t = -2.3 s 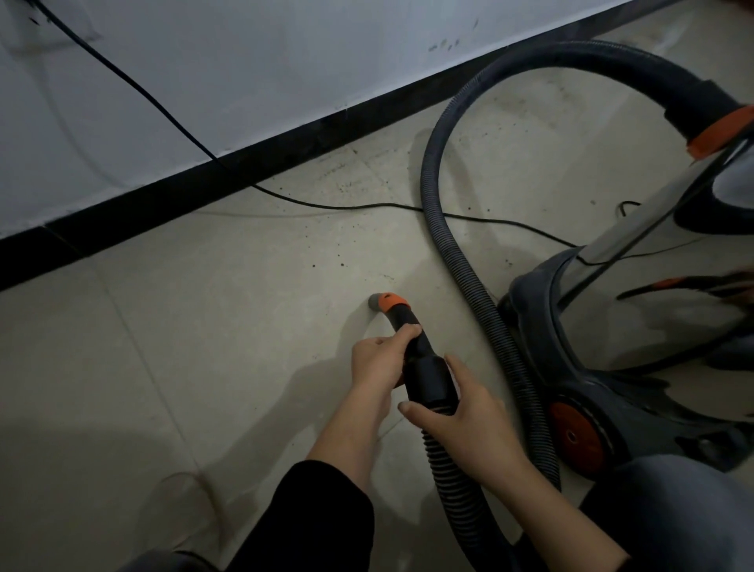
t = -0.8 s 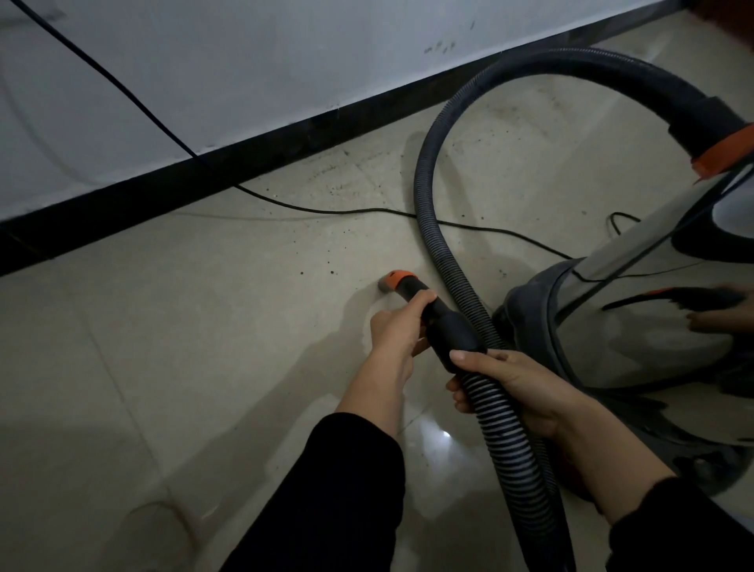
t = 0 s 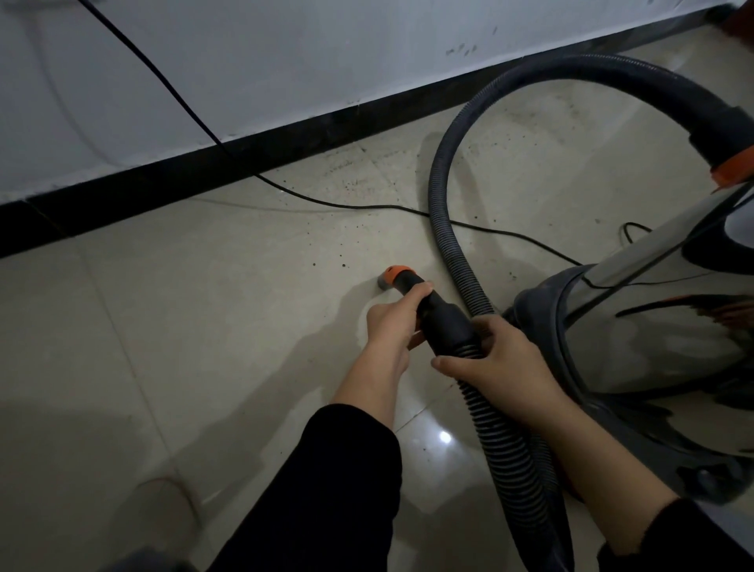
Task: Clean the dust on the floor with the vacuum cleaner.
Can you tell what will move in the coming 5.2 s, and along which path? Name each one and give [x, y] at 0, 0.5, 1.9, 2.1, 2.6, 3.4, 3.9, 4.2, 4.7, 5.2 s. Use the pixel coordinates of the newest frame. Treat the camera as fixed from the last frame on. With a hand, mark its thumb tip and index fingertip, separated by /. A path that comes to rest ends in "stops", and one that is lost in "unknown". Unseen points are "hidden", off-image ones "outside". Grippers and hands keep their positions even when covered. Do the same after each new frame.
black vacuum hose with orange-tipped nozzle: [448, 327] [455, 331] [425, 353] [428, 329] [419, 292] [388, 273] [366, 257] [360, 246] [343, 235] [361, 272]
left hand: [434, 285]/[423, 299] [437, 290]/[427, 306] [397, 317]/[396, 328] [408, 288]/[405, 307] [405, 260]/[396, 275] [371, 243]/[366, 261] [348, 228]/[345, 245] [345, 218]/[342, 233] [331, 206]/[327, 225] [344, 243]/[342, 257]
right hand: [431, 362]/[462, 323] [448, 366]/[471, 327] [425, 396]/[434, 345] [419, 363]/[435, 322] [409, 318]/[425, 293] [379, 300]/[394, 273] [354, 284]/[370, 260] [349, 270]/[365, 247] [332, 257]/[348, 239] [353, 300]/[364, 273]

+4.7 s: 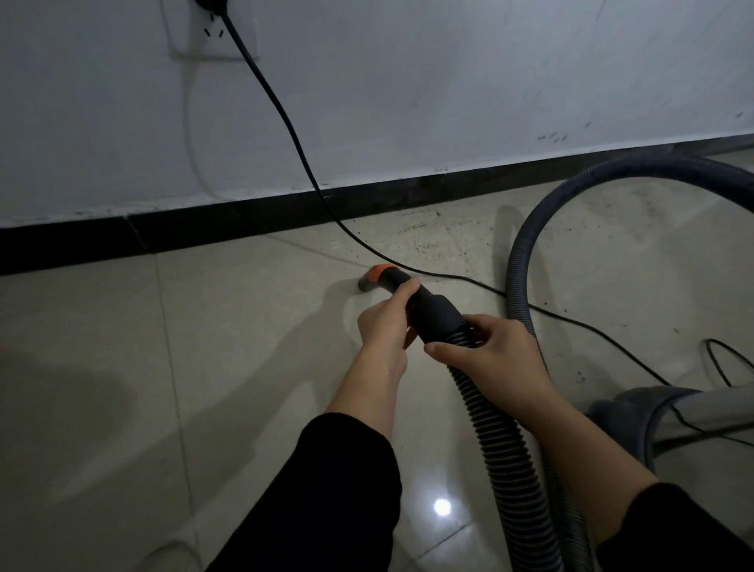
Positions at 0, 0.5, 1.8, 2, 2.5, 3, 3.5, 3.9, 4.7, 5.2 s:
black vacuum hose with orange-tipped nozzle: [435, 317] [453, 366] [400, 292] [416, 299] [458, 324] [503, 346] [516, 365] [478, 348] [503, 375] [532, 419]
left hand: [424, 283]/[414, 298] [435, 327]/[430, 341] [391, 263]/[385, 273] [409, 269]/[402, 280] [452, 291]/[446, 302] [498, 311]/[492, 322] [512, 330]/[500, 338] [473, 315]/[463, 321] [496, 337]/[487, 347] [525, 374]/[512, 379]
right hand: [426, 345]/[442, 324] [448, 403]/[458, 369] [386, 315]/[405, 308] [400, 321]/[420, 319] [443, 344]/[459, 346] [484, 368]/[500, 370] [499, 388]/[518, 384] [466, 374]/[480, 373] [488, 405]/[508, 405] [517, 454]/[537, 443]

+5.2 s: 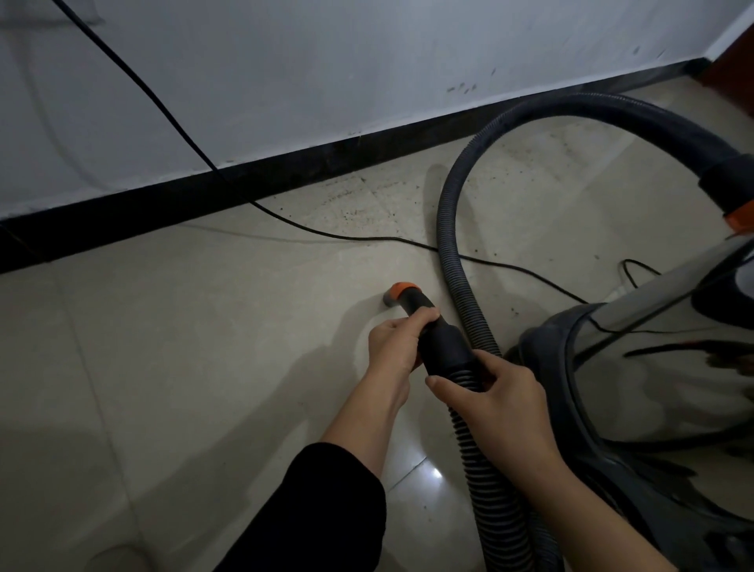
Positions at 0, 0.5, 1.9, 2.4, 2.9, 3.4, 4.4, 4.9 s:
black vacuum hose with orange-tipped nozzle: [444, 348] [436, 373] [387, 239] [396, 277] [407, 267] [411, 253] [380, 263] [332, 236]
left hand: [438, 310]/[430, 318] [425, 331]/[422, 338] [387, 214]/[377, 222] [392, 251]/[386, 254] [408, 243]/[401, 247] [414, 232]/[406, 243] [374, 241]/[371, 251] [324, 221]/[325, 229]
right hand: [426, 380]/[443, 366] [420, 413]/[436, 398] [368, 258]/[383, 251] [380, 297]/[392, 288] [390, 281]/[406, 272] [388, 264]/[408, 263] [358, 275]/[373, 258] [313, 248]/[322, 231]

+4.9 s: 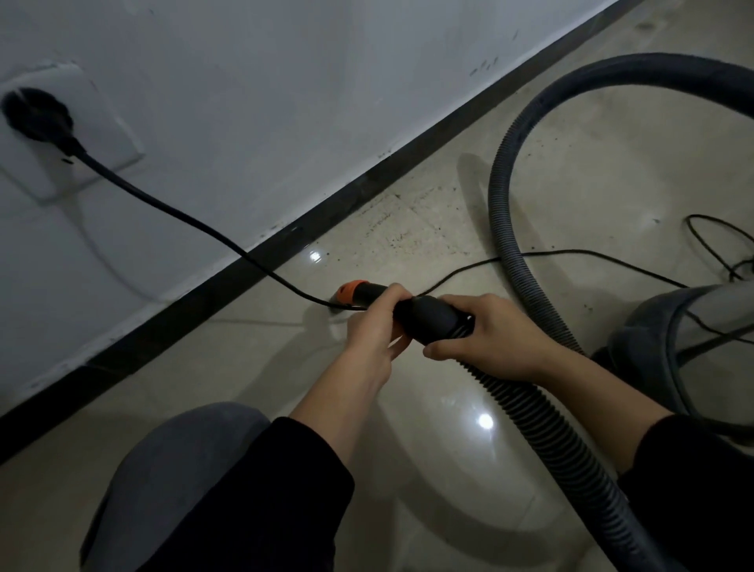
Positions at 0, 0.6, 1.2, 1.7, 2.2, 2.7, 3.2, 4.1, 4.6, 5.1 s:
black vacuum hose with orange-tipped nozzle: [429, 318] [371, 298] [365, 286] [391, 266] [413, 270] [424, 271] [466, 281] [425, 268] [446, 265] [475, 275]
left hand: [411, 298]/[409, 300] [355, 275]/[348, 282] [351, 265]/[346, 269] [379, 243]/[374, 249] [403, 247]/[395, 254] [412, 249]/[404, 257] [456, 257]/[446, 266] [415, 243]/[408, 252] [437, 243]/[432, 249] [465, 250]/[459, 257]
right hand: [424, 348]/[421, 320] [367, 325]/[372, 304] [359, 312]/[366, 292] [382, 289]/[390, 272] [402, 294]/[408, 274] [411, 295]/[416, 274] [452, 305]/[459, 287] [413, 290]/[423, 274] [433, 286]/[444, 271] [458, 294]/[472, 282]

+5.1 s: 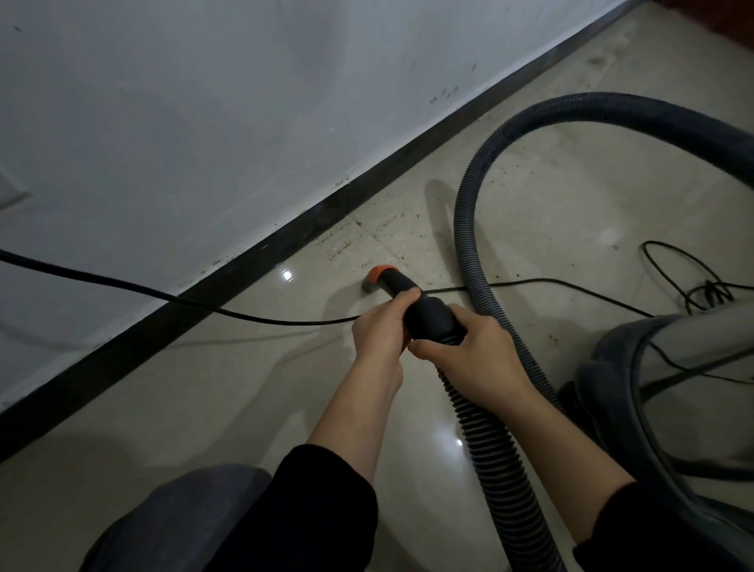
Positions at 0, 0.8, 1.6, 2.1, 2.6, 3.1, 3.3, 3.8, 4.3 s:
black vacuum hose with orange-tipped nozzle: [431, 321] [453, 325] [487, 319] [470, 309] [491, 301] [434, 278] [422, 276] [389, 266] [363, 270]
left hand: [420, 292]/[415, 299] [442, 298]/[437, 301] [474, 297]/[465, 306] [457, 287]/[445, 299] [478, 282]/[475, 290] [419, 260]/[417, 266] [406, 259]/[402, 263] [373, 250]/[370, 257] [350, 252]/[344, 259]
right hand: [412, 344]/[428, 329] [432, 348]/[445, 331] [475, 344]/[480, 319] [457, 337]/[461, 314] [475, 321]/[482, 302] [419, 302]/[427, 280] [404, 300]/[414, 278] [373, 290]/[380, 269] [349, 293]/[355, 267]

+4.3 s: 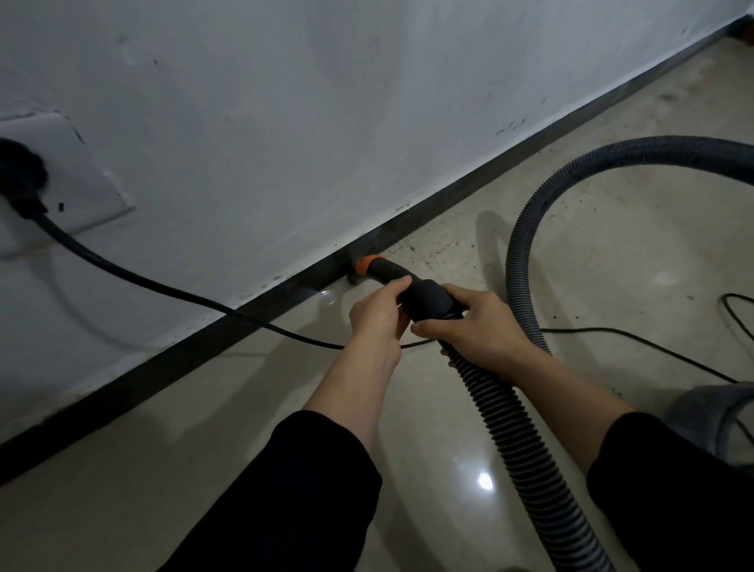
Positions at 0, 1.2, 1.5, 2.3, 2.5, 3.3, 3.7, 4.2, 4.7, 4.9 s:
black vacuum hose with orange-tipped nozzle: [426, 302] [476, 293] [499, 304] [513, 322] [525, 321] [596, 354] [604, 355] [555, 316] [530, 293] [515, 281]
left hand: [412, 282]/[404, 287] [462, 272]/[460, 274] [484, 284]/[479, 285] [496, 299]/[487, 303] [512, 301]/[505, 306] [580, 333]/[574, 330] [586, 332]/[581, 329] [534, 300]/[535, 294] [507, 280]/[506, 278] [493, 269]/[490, 266]
right hand: [413, 326]/[421, 300] [458, 315]/[470, 295] [478, 325]/[489, 304] [495, 344]/[504, 319] [506, 343]/[514, 319] [578, 375]/[586, 347] [584, 372]/[593, 348] [538, 337]/[547, 316] [514, 313]/[522, 292] [499, 301]/[508, 280]

